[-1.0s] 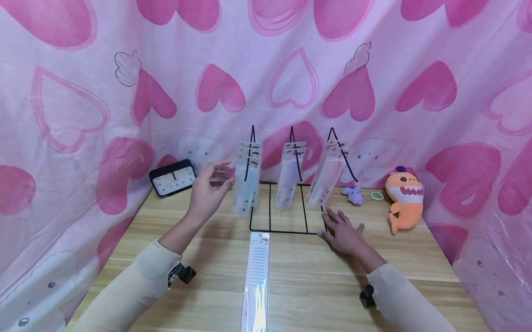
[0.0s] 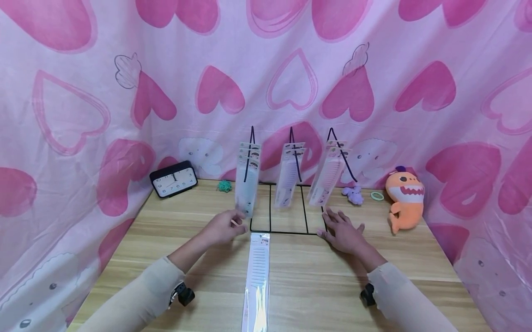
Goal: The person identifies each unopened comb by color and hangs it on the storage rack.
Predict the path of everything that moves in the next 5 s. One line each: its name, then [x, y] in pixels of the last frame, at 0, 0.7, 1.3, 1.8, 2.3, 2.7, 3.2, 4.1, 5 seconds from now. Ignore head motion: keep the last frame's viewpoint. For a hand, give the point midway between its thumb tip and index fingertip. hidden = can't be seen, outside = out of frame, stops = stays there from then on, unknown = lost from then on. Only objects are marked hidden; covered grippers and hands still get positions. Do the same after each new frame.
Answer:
light blue comb in clear packaging: [257, 282] [257, 282] [257, 282] [256, 283] [258, 284] [260, 278] [262, 258] [250, 227] [247, 216]
left hand: [246, 226] [254, 245] [255, 247] [254, 249] [255, 249] [258, 238] [256, 219] [239, 193] [238, 185]

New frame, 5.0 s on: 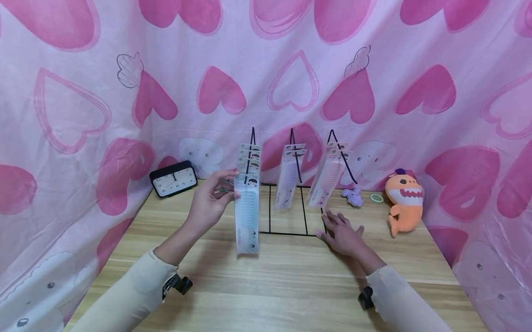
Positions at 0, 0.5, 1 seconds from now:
light blue comb in clear packaging: [247, 217] [247, 204] [246, 197]
left hand: [238, 185] [241, 176] [237, 172]

